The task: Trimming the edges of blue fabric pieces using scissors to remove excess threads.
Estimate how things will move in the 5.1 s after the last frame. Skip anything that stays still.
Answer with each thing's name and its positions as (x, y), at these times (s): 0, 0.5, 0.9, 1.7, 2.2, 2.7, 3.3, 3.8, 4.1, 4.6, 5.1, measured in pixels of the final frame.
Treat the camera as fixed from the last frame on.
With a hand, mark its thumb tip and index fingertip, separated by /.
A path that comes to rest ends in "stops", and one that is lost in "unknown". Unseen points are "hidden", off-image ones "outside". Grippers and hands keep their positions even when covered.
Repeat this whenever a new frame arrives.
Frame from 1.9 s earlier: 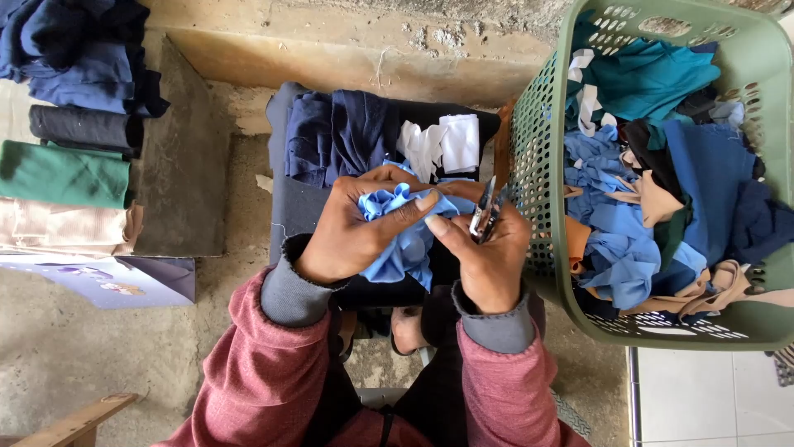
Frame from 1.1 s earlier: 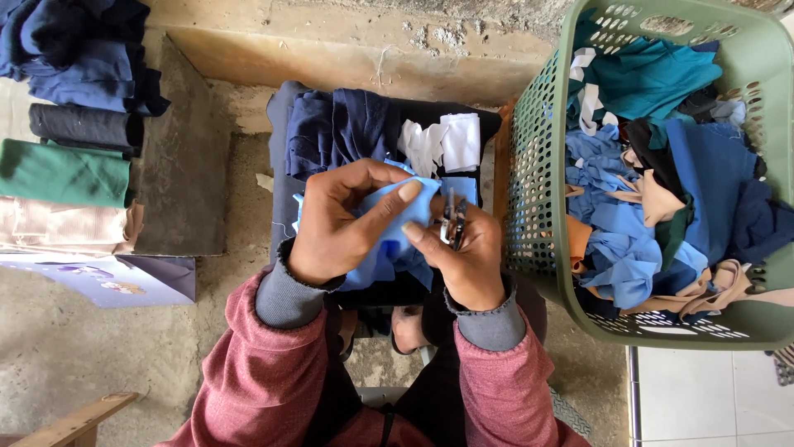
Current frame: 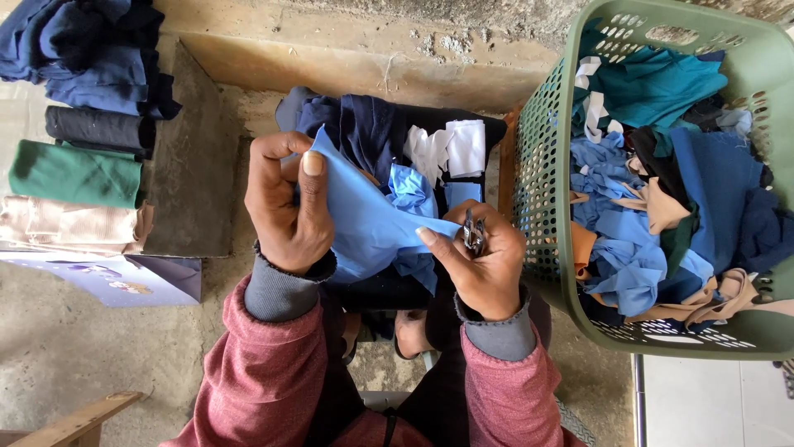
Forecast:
light blue fabric piece: (366, 226) (390, 256) (389, 222) (404, 243) (409, 215) (389, 179) (402, 216) (433, 230) (428, 221) (425, 212) (408, 210)
small metal thread scissors: (473, 233) (470, 232) (459, 238) (475, 233) (441, 239) (464, 232) (533, 234) (513, 242) (506, 242) (503, 232) (502, 227)
left hand: (323, 151)/(326, 140) (417, 227)/(427, 224) (370, 168)/(377, 171) (418, 223)/(424, 219) (439, 175)/(441, 165) (384, 73)/(378, 74) (353, 161)/(354, 139) (450, 266)/(447, 217) (463, 240)/(464, 208) (420, 169)/(435, 157) (402, 159)/(402, 150)
right hand: (424, 233)/(445, 233) (426, 224)/(440, 225) (418, 234)/(427, 246) (439, 223)/(440, 239) (404, 234)/(411, 243) (429, 223)/(434, 227) (492, 201)/(504, 213) (468, 206)/(483, 218) (463, 207)/(479, 211) (462, 206)/(480, 202) (460, 228)/(475, 212)

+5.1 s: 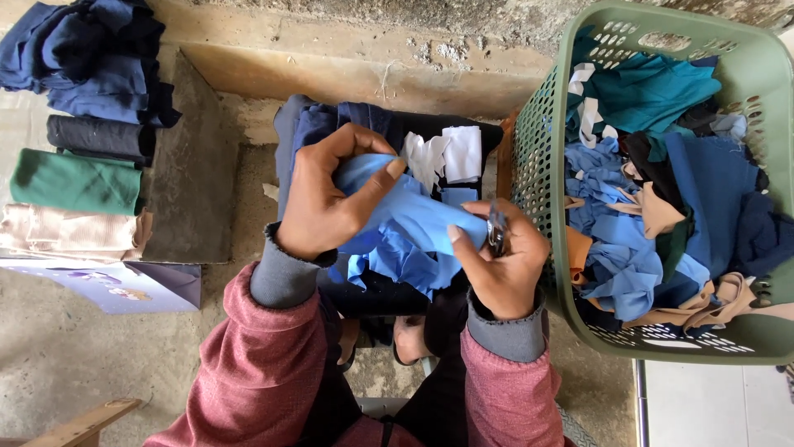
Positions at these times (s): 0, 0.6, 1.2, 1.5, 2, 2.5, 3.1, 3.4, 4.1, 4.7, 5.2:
light blue fabric piece: (403, 214) (390, 215) (366, 187) (360, 166) (394, 198) (406, 233) (430, 230) (430, 227) (435, 225) (432, 211) (434, 212)
small metal thread scissors: (496, 230) (512, 221) (516, 213) (556, 208) (534, 208) (482, 211) (514, 206) (513, 206) (513, 219) (452, 254) (449, 248)
left hand: (396, 163)/(395, 154) (397, 185)/(377, 195) (343, 142)/(329, 172) (278, 110)/(276, 165) (350, 145)/(326, 187) (427, 203)/(409, 246) (434, 247)/(412, 256) (434, 246)/(430, 242) (432, 232)/(451, 216) (422, 220)/(439, 177) (426, 227)/(445, 182)
right hand: (455, 231)/(469, 215) (485, 228)/(481, 227) (504, 201)/(503, 191) (549, 191)/(549, 183) (506, 204)/(514, 191) (471, 217)/(457, 174) (477, 204)/(480, 193) (478, 202)/(479, 192) (536, 215)/(491, 188) (459, 240)/(442, 268) (457, 238)/(447, 276)

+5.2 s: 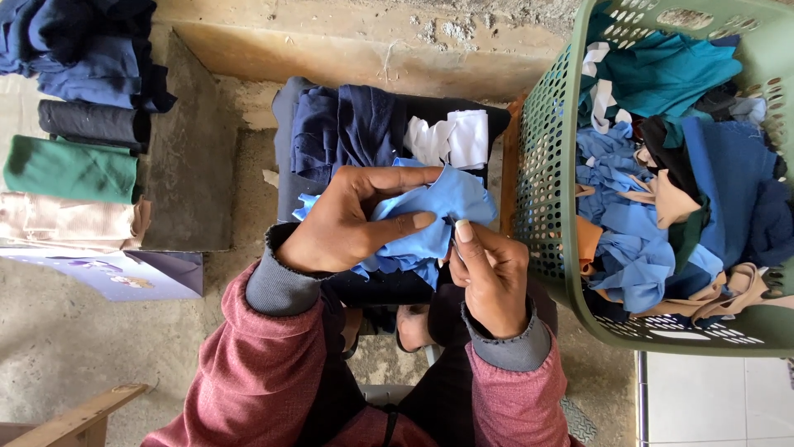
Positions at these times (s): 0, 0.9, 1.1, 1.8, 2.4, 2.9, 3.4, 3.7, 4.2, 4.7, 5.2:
light blue fabric piece: (437, 202) (438, 206) (436, 206) (433, 212) (434, 215) (432, 216) (433, 221) (432, 223) (421, 225) (431, 215) (429, 165)
small metal thread scissors: (453, 238) (449, 237) (448, 236) hidden hidden hidden hidden hidden (477, 226) (497, 232) (511, 148)
left hand: (429, 219)/(449, 170) (431, 220)/(450, 167) (431, 224)/(450, 167) (437, 225)/(454, 170) (438, 230)/(458, 177) (437, 230)/(455, 174) (442, 236)/(462, 180) (441, 238)/(463, 182) (441, 217)/(453, 157) (415, 206)/(421, 195) (409, 187)/(388, 153)
right hand: (461, 228)/(450, 268) (454, 225)/(451, 272) (456, 225)/(448, 272) (456, 225)/(444, 265) (459, 227)/(446, 265) (458, 224)/(451, 269) (463, 226)/(451, 265) (462, 224)/(448, 260) (457, 232)/(455, 226) (463, 214)/(465, 222) (474, 113)/(480, 126)

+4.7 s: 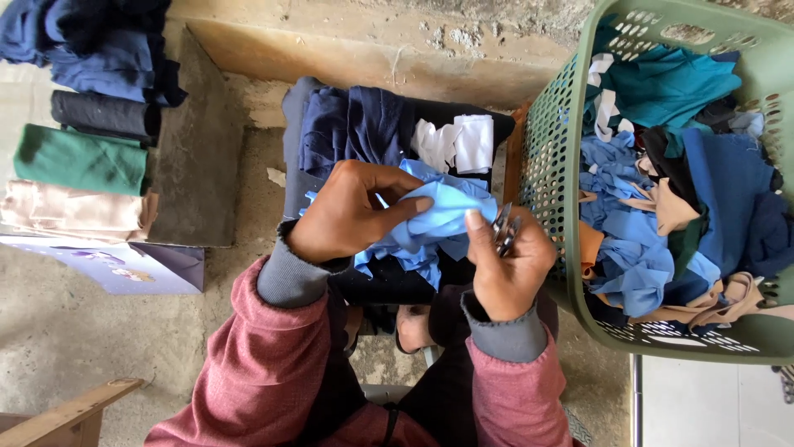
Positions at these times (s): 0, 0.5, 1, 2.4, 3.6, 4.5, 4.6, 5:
light blue fabric piece: (440, 211) (442, 161) (432, 144) (422, 151) (380, 145) (375, 190) (381, 193) (393, 212)
small metal thread scissors: (504, 230) (521, 146) (557, 118) (599, 68) (465, 205) (464, 224) (491, 212) (551, 189)
left hand: (425, 201)/(431, 191) (422, 182)/(401, 149) (355, 122)/(363, 109) (281, 96)/(390, 95) (356, 103)/(366, 102) (338, 148)/(347, 151) (337, 157)/(343, 156) (336, 173)/(278, 129)
right hand: (471, 211)/(472, 219) (487, 112)/(493, 125) (528, 88)/(537, 102) (566, 58)/(561, 89) (454, 172)/(455, 181) (457, 190)/(457, 187) (465, 193)/(468, 190) (499, 183)/(514, 171)

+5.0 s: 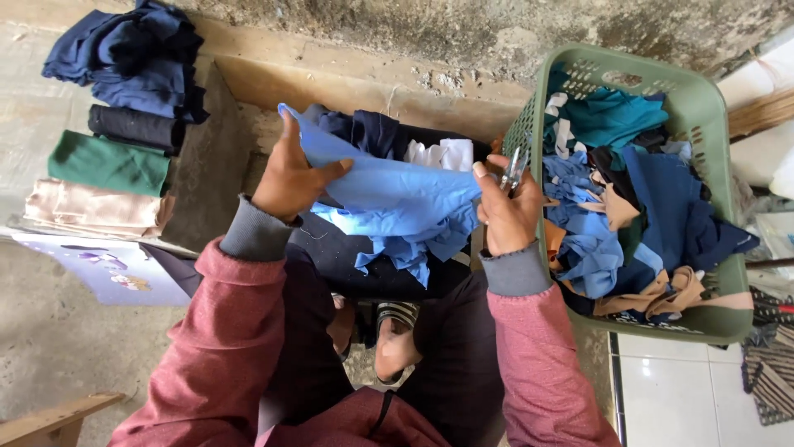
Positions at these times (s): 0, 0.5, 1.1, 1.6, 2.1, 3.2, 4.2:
light blue fabric piece: (391, 190) (412, 137) (430, 78) (422, 104) (383, 197) (370, 244) (366, 235)
small metal thread scissors: (514, 170) (570, 83) outside (554, 100) (448, 257) (434, 303) (417, 237)
left hand: (347, 157)/(301, 124) (347, 121)/(337, 62) outside (359, 85)/(351, 49) (340, 251)/(337, 235) (316, 271)/(308, 270) (319, 196)/(306, 203)
right hand: (474, 165)/(486, 159) (523, 92)/(517, 81) outside (514, 98)/(516, 102) (430, 256)/(432, 255) (422, 300)/(425, 299) (397, 233)/(405, 231)

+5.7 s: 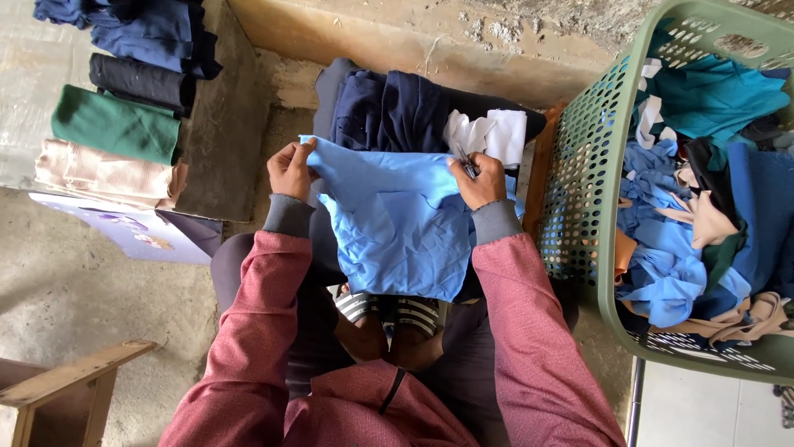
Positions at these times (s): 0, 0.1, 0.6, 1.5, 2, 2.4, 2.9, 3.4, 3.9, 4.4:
light blue fabric piece: (395, 217) (394, 220) (388, 234) (397, 243) (397, 242) (402, 242) (395, 244) (394, 245) (388, 254) (386, 248)
small metal thread scissors: (469, 165) (470, 164) (424, 200) (428, 199) (419, 210) (418, 215) (425, 225) stops
left hand: (314, 140)/(315, 155) (315, 141)/(318, 156) (349, 156)/(352, 177) (393, 200)/(385, 211) (396, 203)/(389, 217) (402, 210)/(399, 216) (400, 206)/(383, 235) (393, 204)/(379, 239) (395, 202)/(381, 236) (390, 193)/(388, 223)
right hand: (450, 161)/(457, 169) (451, 164)/(456, 166) (386, 197)/(394, 181) (409, 195)/(403, 200) (416, 215)/(411, 200) (415, 220)/(412, 204) (414, 223)/(414, 207) (415, 218)/(412, 201) (397, 229)/(410, 213) (420, 227)/(411, 214)

